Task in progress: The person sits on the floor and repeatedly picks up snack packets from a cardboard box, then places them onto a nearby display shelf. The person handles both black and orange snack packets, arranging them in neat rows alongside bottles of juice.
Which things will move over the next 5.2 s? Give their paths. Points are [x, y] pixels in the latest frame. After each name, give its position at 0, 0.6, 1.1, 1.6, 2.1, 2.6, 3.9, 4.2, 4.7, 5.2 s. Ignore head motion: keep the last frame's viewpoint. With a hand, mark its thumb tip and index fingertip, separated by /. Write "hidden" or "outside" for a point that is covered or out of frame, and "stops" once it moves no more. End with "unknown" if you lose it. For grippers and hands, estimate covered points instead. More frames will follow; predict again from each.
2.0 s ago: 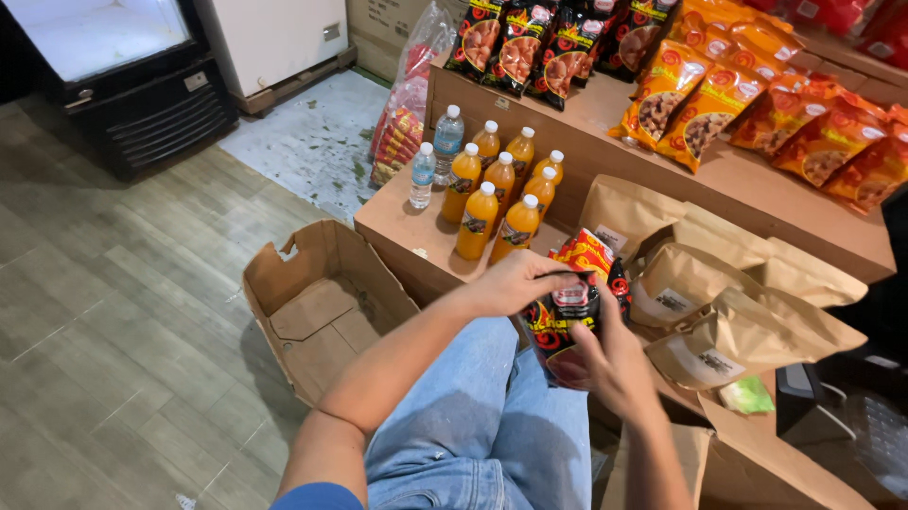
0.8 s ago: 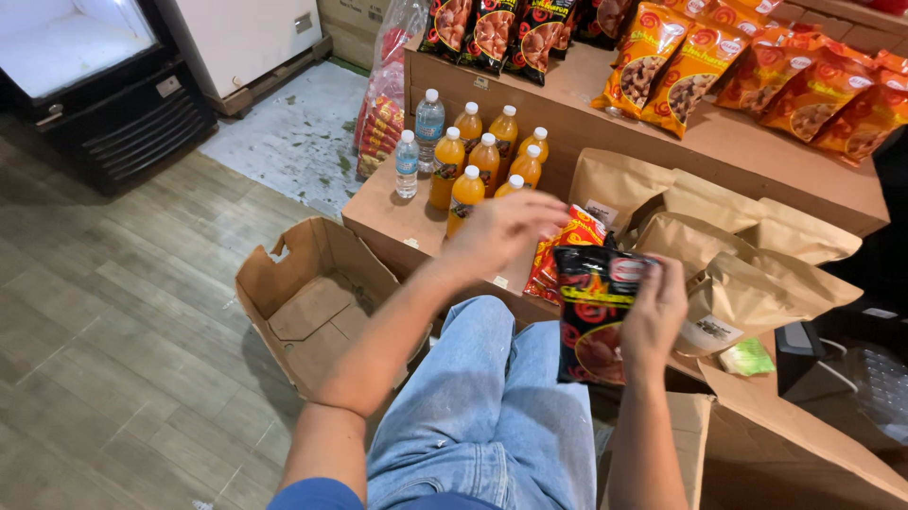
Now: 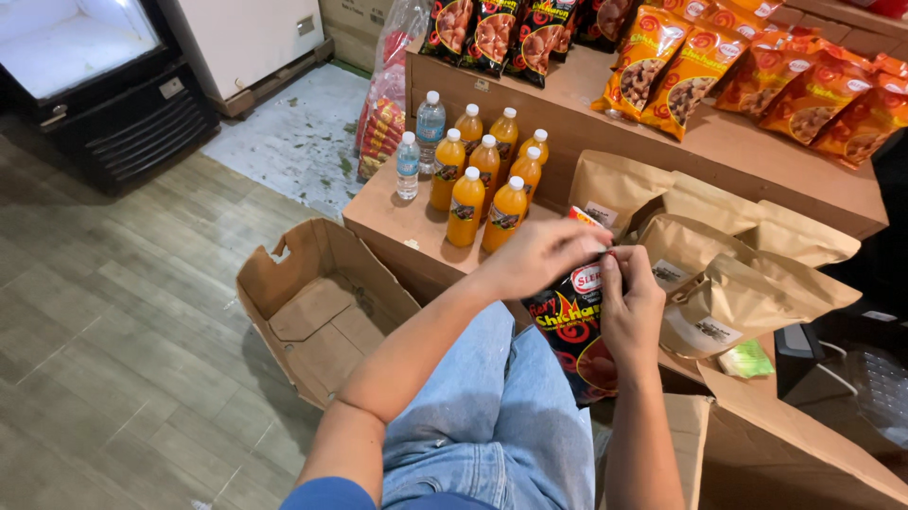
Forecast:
black chicharon packet: [580, 326] [596, 311] [613, 282] [596, 251] [628, 196] [657, 203] [630, 215] [614, 224] [562, 256] [599, 232]
left hand: [591, 250]/[612, 249] [581, 274]/[585, 264] [540, 187]/[552, 199] [601, 254]/[610, 253] [581, 287]/[584, 248] [581, 280]/[585, 256] [569, 310]/[566, 319] [521, 245]/[521, 233] [620, 191]/[602, 186] [567, 199]/[535, 166]
right hand: [615, 264]/[608, 264] [661, 246]/[646, 255] [680, 238]/[693, 240] [654, 183]/[659, 187] [676, 191]/[700, 168] [638, 239]/[677, 222] [610, 241]/[640, 229] [594, 255]/[624, 234] [546, 295]/[576, 262] [594, 276]/[604, 267]

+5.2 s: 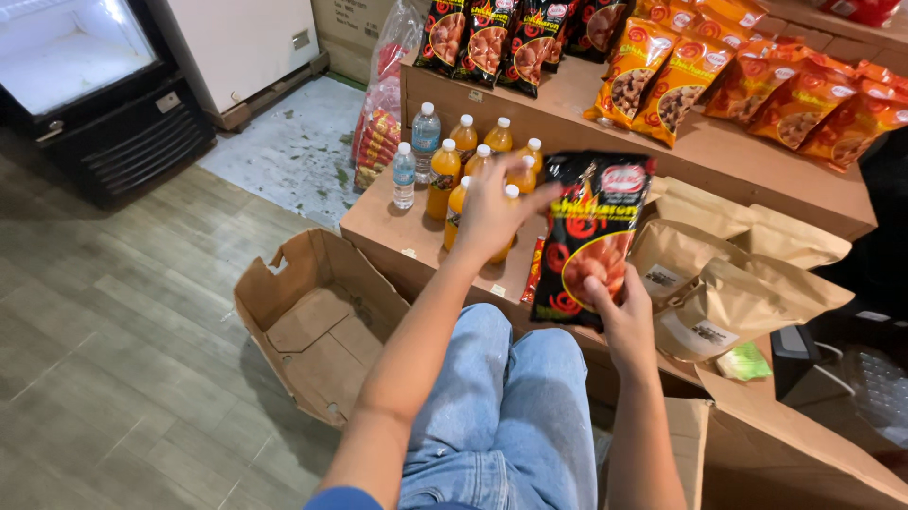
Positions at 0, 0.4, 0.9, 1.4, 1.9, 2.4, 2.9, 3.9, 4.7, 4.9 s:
black chicharon packet: [592, 238] [574, 213] [579, 202] [590, 100] [600, 58] [598, 52] [606, 33] [597, 35] stops
stack of red and yellow snack packets: [533, 272] [533, 272] [533, 272] [533, 272] [533, 272] [533, 272] [533, 272] [533, 272] [533, 272] [619, 155]
left hand: [560, 205]/[528, 173] [551, 275]/[543, 245] [550, 245]/[544, 221] [575, 135]/[554, 118] [586, 95]/[570, 82] [596, 80]/[591, 77] [601, 60]/[597, 42] [606, 94]/[604, 100] [590, 266]/[600, 249] [590, 284]/[597, 257]
right hand: [588, 281]/[598, 272] [593, 244]/[603, 222] [620, 168]/[626, 144] [622, 53]/[615, 40] [619, 6]/[617, 6] outside outside [652, 77]/[654, 67] [619, 289]/[645, 285] [603, 298]/[640, 288]

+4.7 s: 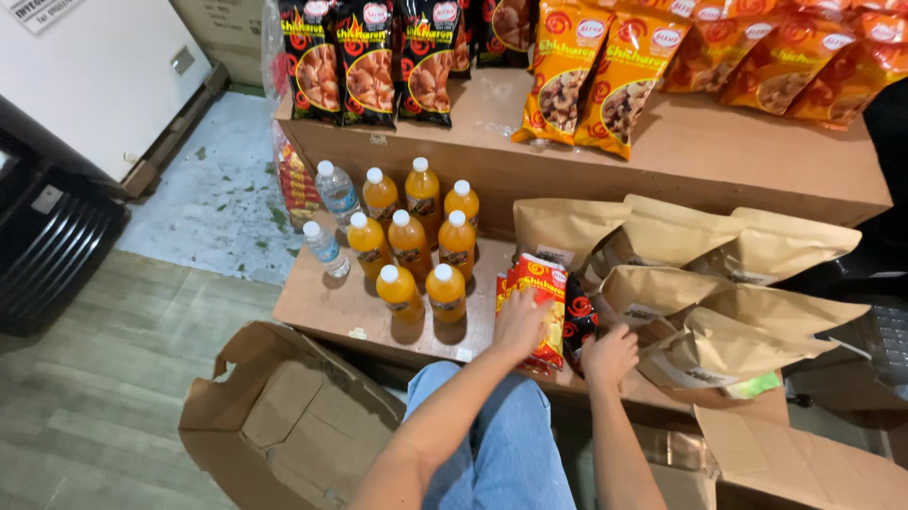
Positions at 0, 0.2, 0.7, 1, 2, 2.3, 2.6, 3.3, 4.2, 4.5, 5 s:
black chicharon packet: [579, 319] [578, 320] [579, 314] [594, 300] [522, 146] [500, 82] [496, 60] [497, 27] stops
left hand: [552, 330]/[561, 305] [557, 349]/[560, 312] [555, 351]/[552, 315] [578, 314]/[562, 312] [513, 160]/[510, 115] [455, 100]/[437, 89] [499, 121]/[485, 120] [510, 78]/[492, 32] [509, 98]/[503, 53] [499, 91]/[500, 45] [491, 74]/[474, 69]
right hand: [592, 338]/[621, 331] [577, 348]/[618, 327] [579, 344]/[596, 339] [595, 345]/[616, 333] [544, 80]/[550, 33] [507, 25]/[504, 6] [491, 8]/outside outside [488, 83]/[486, 72] [485, 93]/[501, 68] [479, 72]/[515, 56]

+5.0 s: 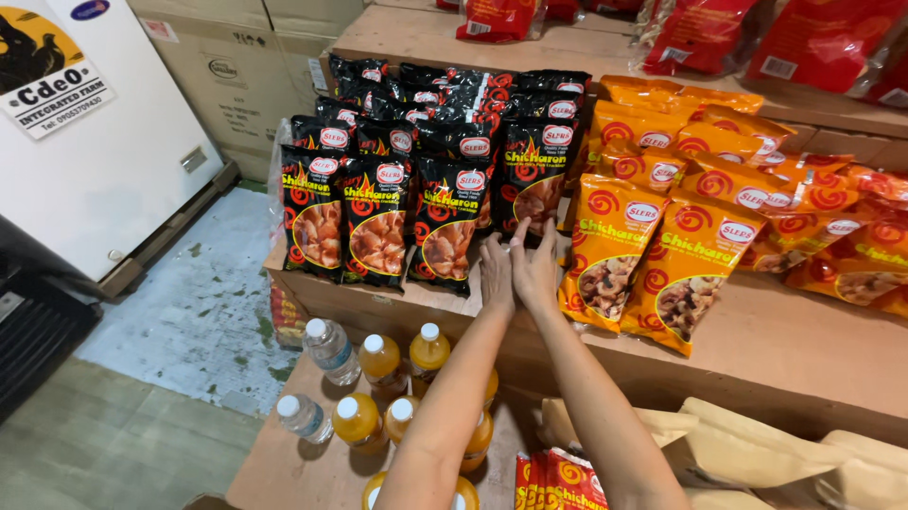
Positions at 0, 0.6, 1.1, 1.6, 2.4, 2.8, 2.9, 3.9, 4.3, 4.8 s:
left hand: [525, 239]/[504, 227] [523, 239]/[490, 205] [524, 245]/[519, 203] [528, 249]/[505, 201] [524, 255]/[510, 202] [523, 261]/[498, 206] [524, 264]/[499, 205] [533, 234]/[497, 195] [528, 239]/[497, 193] [526, 242]/[506, 204]
right hand: [511, 237]/[552, 216] [519, 230]/[547, 212] [514, 229]/[536, 217] [519, 240]/[538, 222] [513, 236]/[530, 218] [513, 252]/[529, 228] [513, 254]/[530, 229] [533, 235]/[548, 202] [523, 236]/[541, 207] [516, 255]/[543, 227]

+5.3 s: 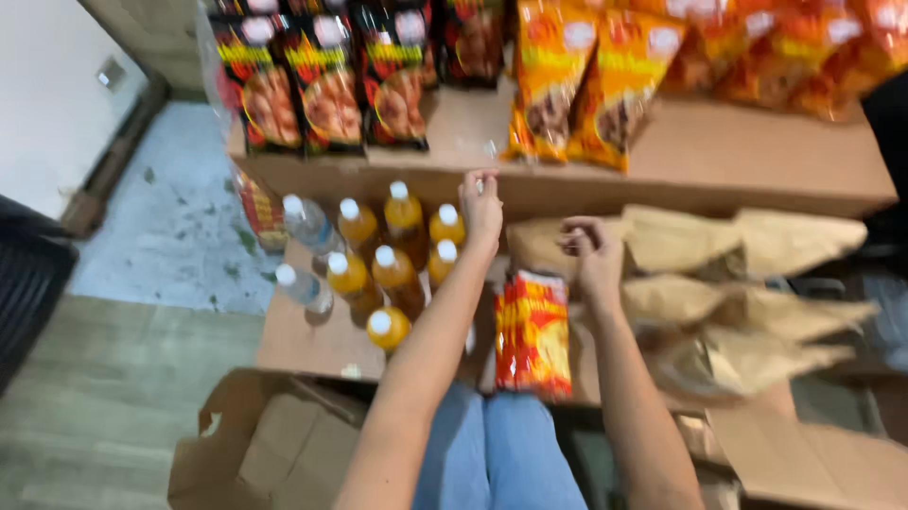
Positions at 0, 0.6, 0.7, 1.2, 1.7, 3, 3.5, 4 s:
stack of red and yellow snack packets: [533, 333] [531, 320] [530, 320] [529, 323] [532, 321] [517, 295] stops
left hand: [492, 175]/[499, 169] [543, 333]/[511, 328] [542, 338]/[513, 334] [528, 340]/[509, 332] [511, 333]/[527, 320] [526, 242]/[546, 222] [651, 193]/[647, 172] [679, 177]/[683, 139]
right hand: [578, 232]/[566, 223] [530, 344]/[554, 334] [532, 342]/[549, 324] [535, 351]/[558, 323] [545, 341]/[564, 318] [594, 253]/[605, 227] [700, 149]/[710, 120] [735, 24]/outside

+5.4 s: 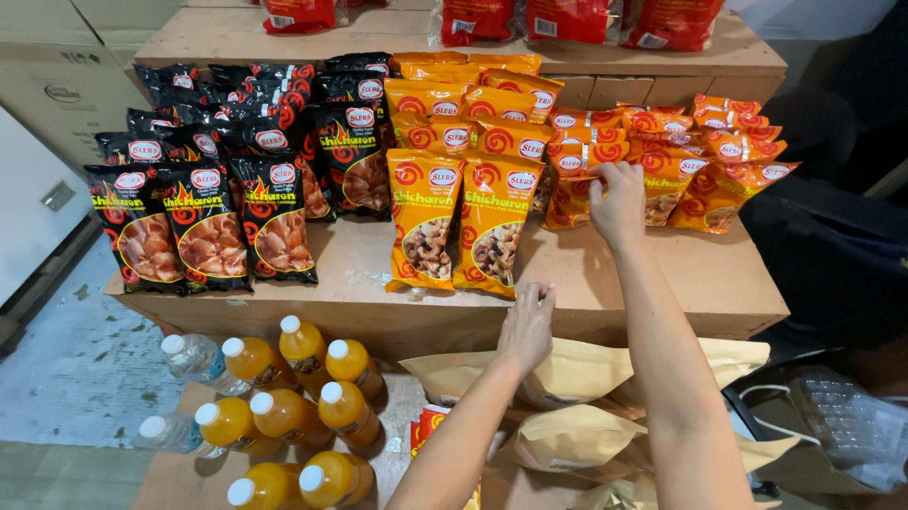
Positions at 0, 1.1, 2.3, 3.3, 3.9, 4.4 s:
bunch of small orange snack packets: [583, 173] [603, 248] [731, 243] stops
left hand: [552, 326]/[562, 285] [553, 328]/[560, 292] [671, 194]/[621, 172] [625, 286]/[603, 255] [443, 263]/[375, 236] [430, 228]/[394, 211]
right hand: [586, 176]/[583, 165] [651, 262]/[641, 247] [699, 271]/[788, 270] [744, 304]/[809, 302] [549, 294]/[612, 260] [465, 256]/[536, 210]

